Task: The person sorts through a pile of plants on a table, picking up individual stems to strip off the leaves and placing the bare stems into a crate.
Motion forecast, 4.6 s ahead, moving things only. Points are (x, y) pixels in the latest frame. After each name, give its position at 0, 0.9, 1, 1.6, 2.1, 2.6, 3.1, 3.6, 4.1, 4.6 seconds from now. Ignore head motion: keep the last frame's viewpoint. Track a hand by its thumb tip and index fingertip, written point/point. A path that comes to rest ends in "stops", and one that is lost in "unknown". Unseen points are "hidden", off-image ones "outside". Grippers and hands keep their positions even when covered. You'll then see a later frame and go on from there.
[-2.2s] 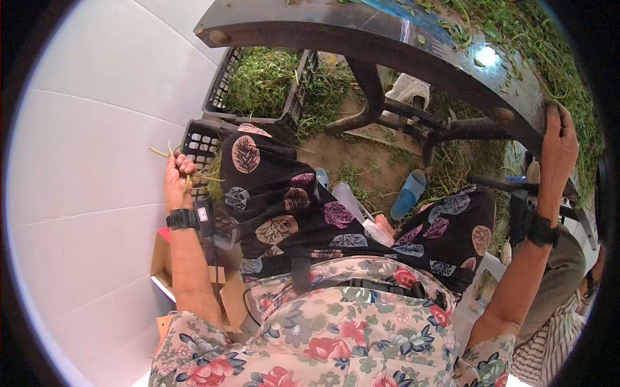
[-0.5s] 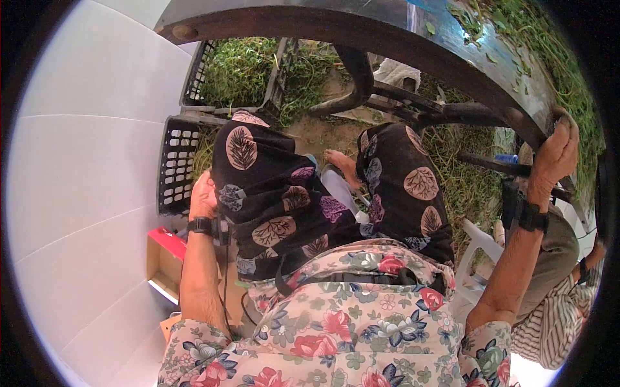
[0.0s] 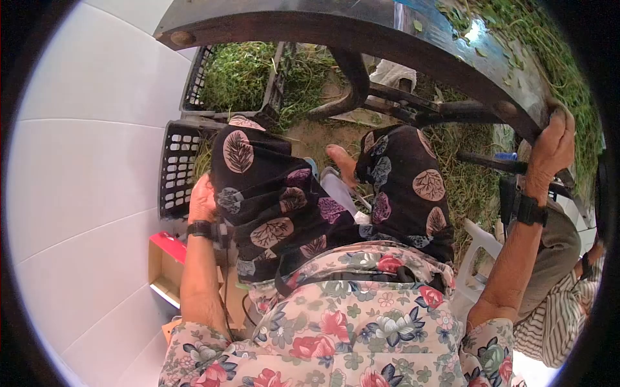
left hand: (208, 172)/(218, 170) (204, 163)/(212, 161) (201, 162)/(207, 160) (209, 149)/(214, 147) (222, 89)/(241, 87) outside/(422, 3) outside outside outside outside

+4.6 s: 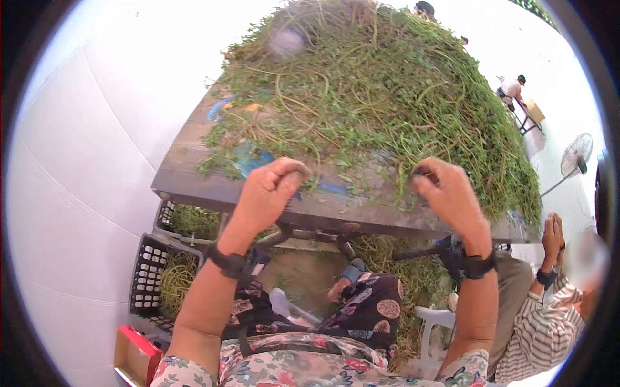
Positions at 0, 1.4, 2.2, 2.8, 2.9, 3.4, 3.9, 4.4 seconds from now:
long branching leafy stems: hidden (355, 158) (448, 104) (440, 126) (429, 143) (355, 194) (359, 212) (347, 222)
left hand: (300, 175)/(304, 175) (301, 176)/(304, 175) (300, 175)/(303, 175) (299, 175)/(302, 175) (299, 173)/(302, 174) (315, 196)/(314, 180) (337, 214)/(337, 194) (330, 215)/(334, 204)
right hand: (417, 178)/(416, 173) (393, 143)/(389, 127) (481, 63)/(469, 57) (471, 65)/(450, 59) (468, 69)/(445, 64) (383, 132)/(358, 134) (363, 171)/(348, 164) (388, 178)/(371, 172)

